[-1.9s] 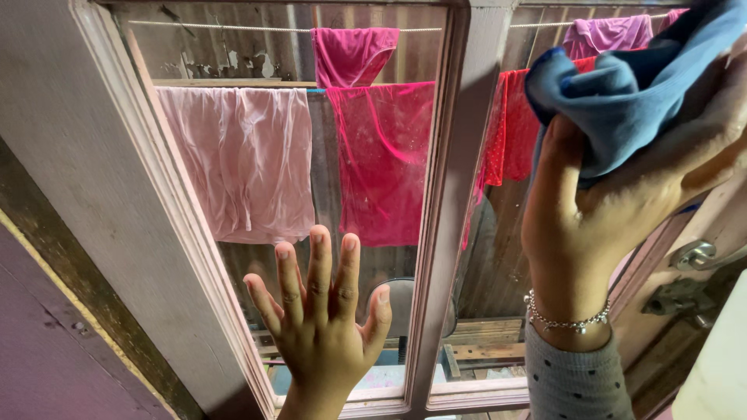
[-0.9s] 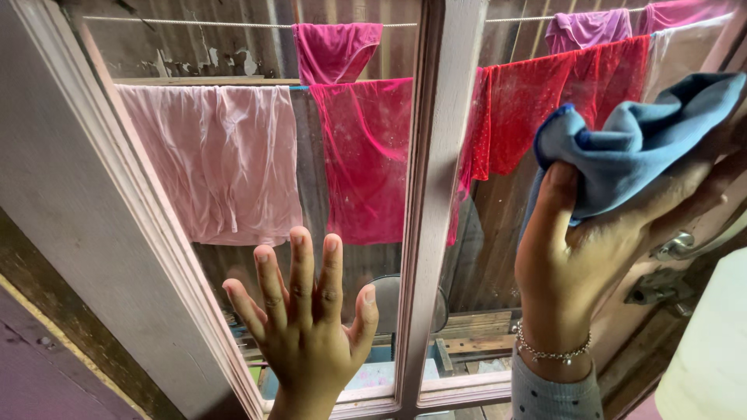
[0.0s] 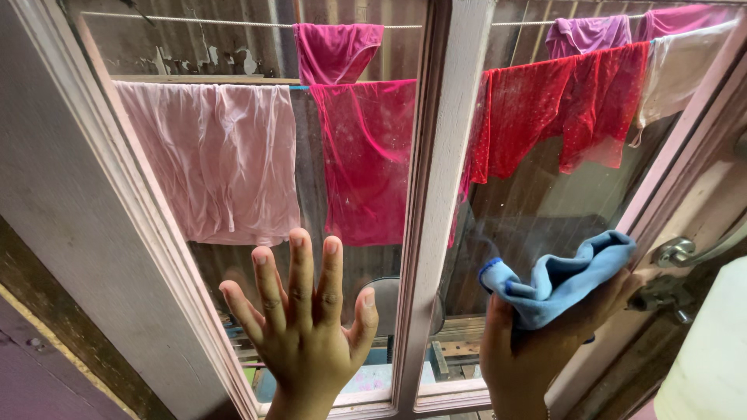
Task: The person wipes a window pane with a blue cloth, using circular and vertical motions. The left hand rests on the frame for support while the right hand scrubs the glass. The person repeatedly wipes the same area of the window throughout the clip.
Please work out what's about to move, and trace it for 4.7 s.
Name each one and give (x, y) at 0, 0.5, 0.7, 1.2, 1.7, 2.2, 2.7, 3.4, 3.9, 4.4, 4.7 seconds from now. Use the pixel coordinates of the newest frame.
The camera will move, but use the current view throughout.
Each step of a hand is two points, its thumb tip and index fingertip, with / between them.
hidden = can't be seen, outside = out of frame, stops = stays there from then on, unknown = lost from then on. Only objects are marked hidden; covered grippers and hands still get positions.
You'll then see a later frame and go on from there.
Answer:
blue cloth: (558, 280) (437, 298) (437, 298) (456, 198) (443, 286) (478, 144) (458, 224) (521, 170) (520, 278) (504, 237) (496, 303)
right hand: (495, 295)/(609, 276) (393, 331)/(484, 262) (391, 328)/(483, 264) (404, 246)/(519, 155) (391, 320)/(485, 256) (423, 192)/(534, 84) (403, 271)/(505, 190) (487, 205)/(521, 139) (481, 294)/(518, 251) (471, 267)/(474, 225) (463, 334)/(465, 287)

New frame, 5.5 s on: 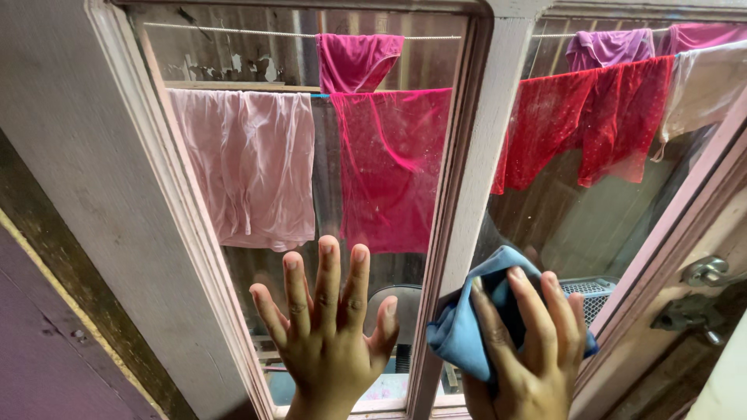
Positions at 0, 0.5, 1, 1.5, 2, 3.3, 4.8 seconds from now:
blue cloth: (500, 313) (560, 138) (500, 317) (594, 198) (514, 341) (548, 326) (549, 318)
right hand: (462, 342)/(476, 290) (512, 184)/(562, 88) (463, 355)/(485, 291) (555, 216)/(616, 165) (481, 365)/(508, 313) (523, 348)/(547, 301) (517, 340)/(540, 295)

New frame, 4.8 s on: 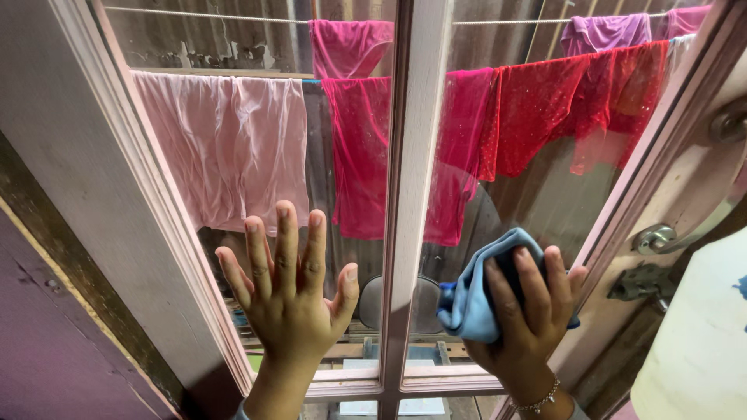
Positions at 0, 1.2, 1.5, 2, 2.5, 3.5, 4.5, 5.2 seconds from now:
blue cloth: (497, 286) (505, 180) (450, 293) (518, 236) (449, 223) (458, 226) (458, 256) (511, 183)
right hand: (468, 307)/(490, 266) (466, 226)/(511, 158) (417, 325)/(434, 273) (497, 258)/(529, 212) (423, 257)/(437, 199) (425, 259)/(445, 208) (425, 283)/(433, 237) (481, 205)/(516, 167)

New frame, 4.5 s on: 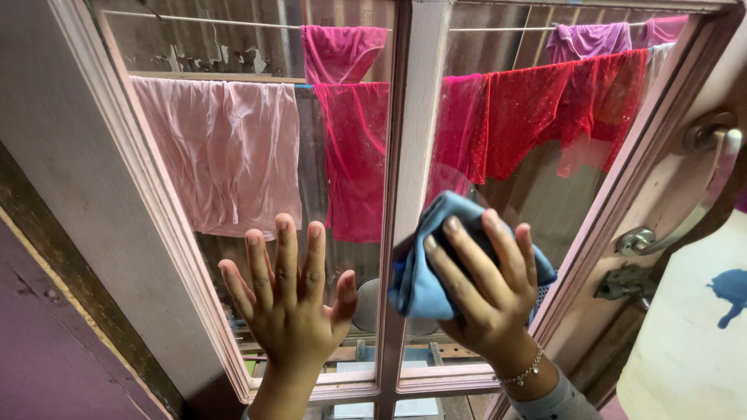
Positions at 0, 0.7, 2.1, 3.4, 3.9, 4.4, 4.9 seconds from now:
blue cloth: (455, 257) (506, 185) (355, 252) (339, 242) (237, 73) (342, 243) (258, 82)
left hand: (345, 270)/(314, 225) (346, 269)/(315, 225) (415, 298)/(370, 237) (383, 285)/(383, 238) (309, 134)/(283, 57) (376, 284)/(377, 236) (321, 138)/(301, 68)
right hand: (424, 283)/(430, 239) (477, 207)/(511, 170) (476, 334)/(443, 240) (441, 278)/(475, 233) stops

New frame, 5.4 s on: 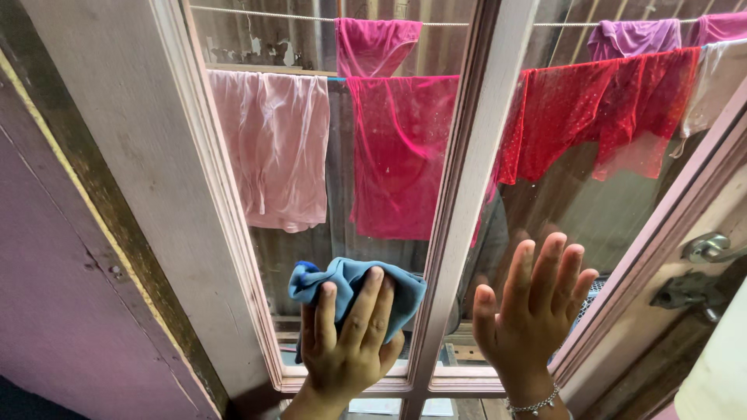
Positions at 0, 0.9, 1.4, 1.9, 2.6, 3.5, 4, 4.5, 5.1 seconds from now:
blue cloth: (356, 297) (297, 150) (401, 179) (324, 150) (365, 134) (395, 147) (277, 157) (395, 269) (296, 143)
left hand: (394, 319)/(388, 280) (357, 190)/(322, 125) (433, 229)/(442, 169) (373, 197)/(360, 135) (404, 178)/(410, 116) (430, 193)/(441, 137) (332, 196)/(308, 143) (419, 294)/(426, 255) (350, 177)/(323, 127)

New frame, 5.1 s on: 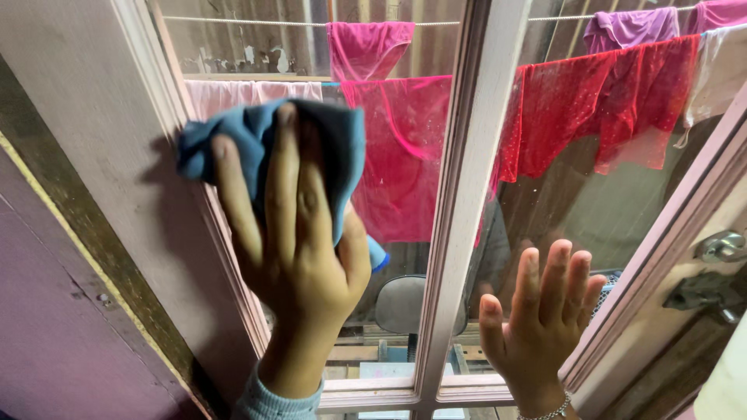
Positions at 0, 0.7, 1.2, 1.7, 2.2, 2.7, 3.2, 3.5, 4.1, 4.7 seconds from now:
blue cloth: (282, 157) (407, 150) (290, 207) (407, 226) (292, 191) (347, 289) (352, 91) (366, 226) (401, 285) (422, 98)
left hand: (342, 190)/(311, 139) (440, 200)/(450, 136) (338, 242)/(311, 211) (433, 265)/(440, 212) (351, 221)/(312, 168) (387, 308)/(372, 264) (392, 162)/(382, 80) (403, 266)/(393, 211) (430, 320)/(433, 270) (468, 157)/(471, 69)

